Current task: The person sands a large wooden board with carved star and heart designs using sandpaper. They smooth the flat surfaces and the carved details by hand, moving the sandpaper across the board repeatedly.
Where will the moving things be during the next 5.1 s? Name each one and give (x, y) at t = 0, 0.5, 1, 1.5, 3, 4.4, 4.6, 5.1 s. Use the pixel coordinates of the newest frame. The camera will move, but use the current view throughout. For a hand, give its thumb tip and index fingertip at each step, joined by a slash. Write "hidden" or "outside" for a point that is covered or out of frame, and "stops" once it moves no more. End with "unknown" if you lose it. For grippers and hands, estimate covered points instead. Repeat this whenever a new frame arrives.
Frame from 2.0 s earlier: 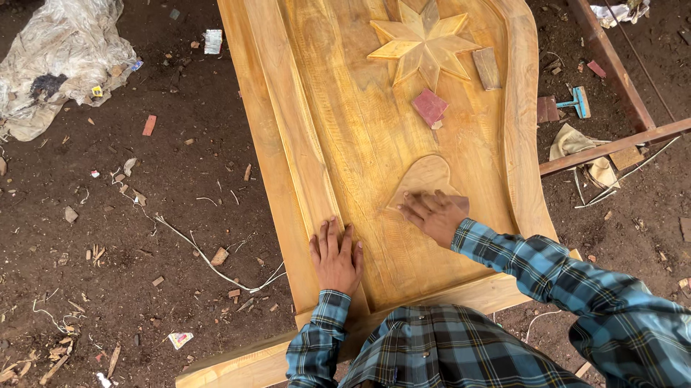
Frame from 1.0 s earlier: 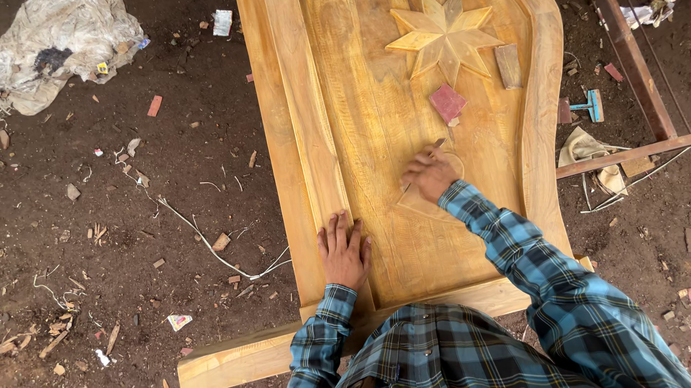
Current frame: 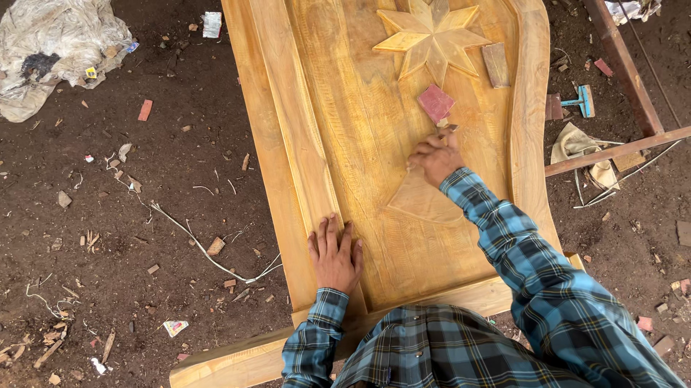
reddish-brown sandpaper sheet: (441, 136) (463, 150) (451, 152) (462, 178) (456, 218) (394, 213) (396, 203) (442, 158)
right hand: (421, 167)/(409, 169) (449, 152)/(444, 146) (454, 156)/(453, 144) (465, 182)/(463, 166) (460, 228)/(458, 218) (397, 216)/(397, 208) (395, 203)/(397, 194) (416, 178)/(403, 183)

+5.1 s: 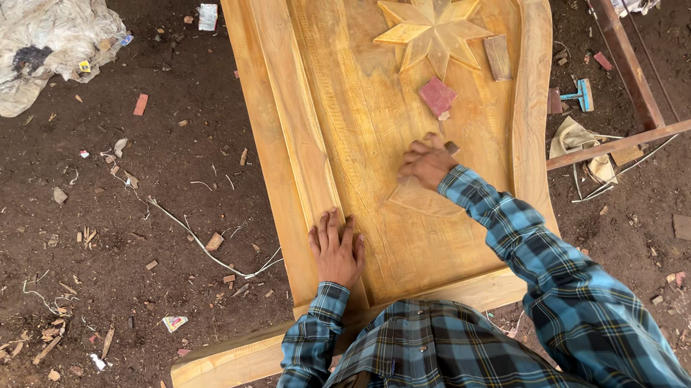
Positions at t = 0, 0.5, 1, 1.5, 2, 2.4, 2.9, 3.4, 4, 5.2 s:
reddish-brown sandpaper sheet: (443, 150) (409, 151) (429, 128) (430, 168) (431, 184) (430, 165) (350, 204) (330, 170) (331, 168) (355, 190)
left hand: (360, 236)/(350, 217) (361, 236)/(349, 216) (360, 235)/(349, 216) (359, 234)/(348, 215) (358, 234)/(347, 214) (357, 235)/(347, 214) (314, 242)/(307, 223) stops
right hand: (417, 171)/(404, 176) (410, 179)/(396, 187) (417, 164)/(402, 171) (416, 193)/(404, 194) (434, 195)/(423, 180) (432, 185)/(427, 160) (369, 233)/(350, 205) (328, 219)/(317, 191) (329, 216)/(316, 190) (356, 235)/(353, 201)

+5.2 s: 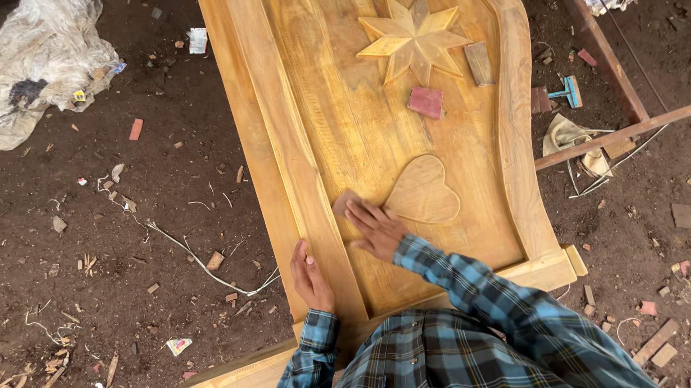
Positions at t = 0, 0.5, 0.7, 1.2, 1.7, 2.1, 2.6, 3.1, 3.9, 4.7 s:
reddish-brown sandpaper sheet: (350, 205) (379, 272) (378, 248) (392, 280) (408, 275) (445, 263) (434, 273) (432, 275) (413, 276) (436, 281)
left hand: (308, 258)/(303, 242) (311, 259)/(307, 244) (311, 259)/(307, 244) (311, 259)/(307, 244) (314, 255)/(311, 241) (316, 252)/(313, 240) (319, 249)/(313, 237) (334, 262)/(314, 245) (434, 308)/(421, 269) (466, 312)/(439, 272)
right hand: (354, 250)/(349, 216) (391, 297)/(374, 278) (378, 279)/(361, 258) (400, 302)/(381, 308) (410, 298)/(391, 307) (447, 280)/(423, 288) (437, 284)/(425, 258) (453, 286)/(442, 274) (511, 290)/(507, 275) (534, 255)/(528, 235)

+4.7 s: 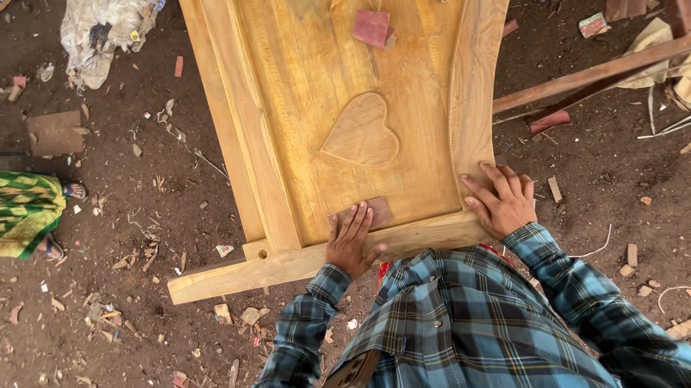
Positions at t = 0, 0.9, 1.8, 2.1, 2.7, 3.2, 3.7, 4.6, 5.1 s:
reddish-brown sandpaper sheet: (365, 216) (398, 207) (420, 182) (419, 176) (411, 150) (415, 120) (423, 166) (421, 149) (416, 137)
left hand: (389, 247)/(371, 208) (420, 243)/(408, 200) (427, 200)/(427, 178) (426, 193)/(434, 174) (426, 161)/(426, 140) (429, 129)/(425, 109) (428, 170)/(427, 151) (428, 166)/(430, 141) (426, 159)/(425, 131)

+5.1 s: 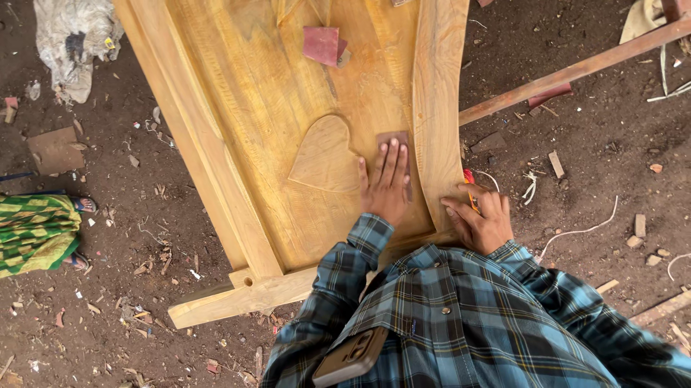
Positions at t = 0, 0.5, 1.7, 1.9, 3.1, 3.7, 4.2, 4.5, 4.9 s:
reddish-brown sandpaper sheet: (393, 154) (389, 121) (403, 176) (400, 188) (391, 136) (401, 114) (386, 111) (396, 52) (396, 173)
left hand: (405, 176)/(402, 147) (405, 146)/(399, 115) (408, 205)/(409, 176) (409, 223)/(408, 192) (407, 171)/(403, 140) (407, 153)/(410, 121) (398, 151)/(397, 118) (408, 96)/(405, 61) (414, 205)/(406, 176)

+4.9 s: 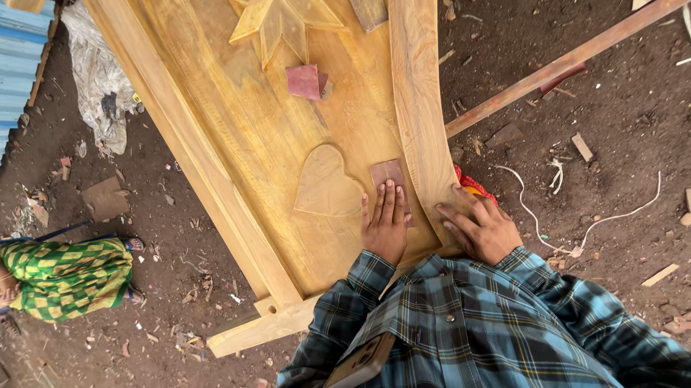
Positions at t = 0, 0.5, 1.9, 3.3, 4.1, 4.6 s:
reddish-brown sandpaper sheet: (389, 183) (381, 84) (368, 131) (350, 113) (361, 136) (351, 122)
left hand: (410, 213)/(398, 185) (401, 124)/(394, 91) (396, 150)/(380, 127) (384, 130)/(362, 109) (244, 287)/(244, 258) (354, 235)/(334, 220)
right hand: (449, 226)/(440, 208) (453, 218)/(444, 201) (449, 220)/(443, 204) (454, 222)/(447, 206) (459, 212)/(452, 196) (387, 143)/(357, 125)

